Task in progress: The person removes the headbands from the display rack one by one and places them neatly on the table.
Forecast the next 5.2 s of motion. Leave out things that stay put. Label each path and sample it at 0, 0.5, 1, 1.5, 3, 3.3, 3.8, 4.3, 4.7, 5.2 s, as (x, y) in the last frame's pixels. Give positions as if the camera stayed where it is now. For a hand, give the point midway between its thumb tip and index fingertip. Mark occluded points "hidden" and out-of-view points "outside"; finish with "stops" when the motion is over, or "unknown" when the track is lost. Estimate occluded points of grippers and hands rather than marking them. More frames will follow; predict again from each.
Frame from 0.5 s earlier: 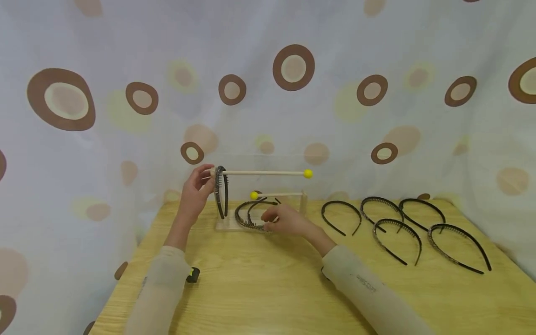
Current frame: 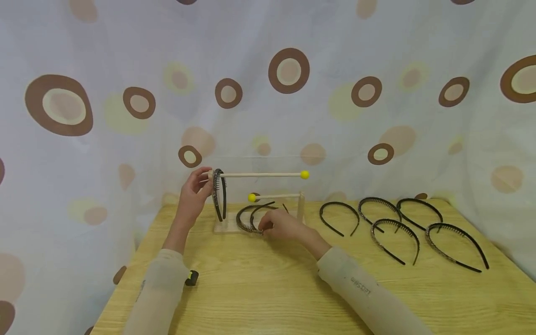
olive-brown toothed headband: (254, 219) (250, 217) (243, 213) (251, 208) (347, 228) (373, 243) (362, 252) (351, 249) (349, 251) (346, 253)
right hand: (268, 229) (268, 224) (266, 221) (273, 215) (369, 210) (389, 225) (392, 244) (383, 246) (378, 245) (365, 235)

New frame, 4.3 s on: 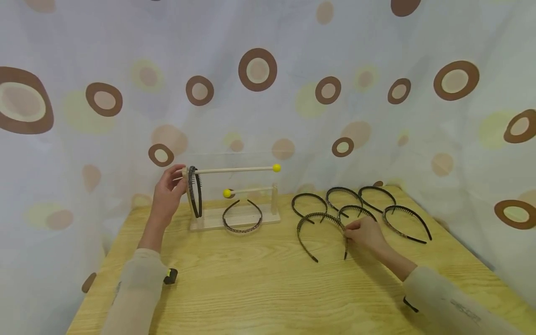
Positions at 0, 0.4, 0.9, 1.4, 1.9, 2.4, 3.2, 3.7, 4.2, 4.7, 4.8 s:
dark headband with pink beads: (242, 218) (242, 218) (242, 218) (242, 218) (242, 218) (241, 216) (238, 214) (252, 204) (277, 189) (274, 195) (274, 196)
left hand: (195, 172) (195, 172) (195, 172) (195, 172) (196, 171) (195, 171) (195, 172) (194, 171) (172, 172) (164, 172) (163, 172)
right hand: (348, 229) (344, 229) (333, 220) (279, 216) (265, 218) (264, 221) (262, 212) (279, 200) (303, 186) (299, 188) (298, 190)

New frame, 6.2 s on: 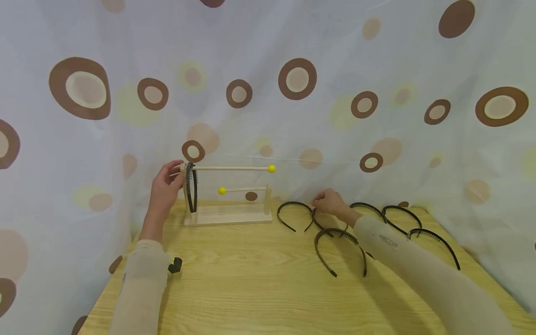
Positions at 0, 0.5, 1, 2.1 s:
right hand: (315, 201) (284, 189) (234, 193) (200, 203)

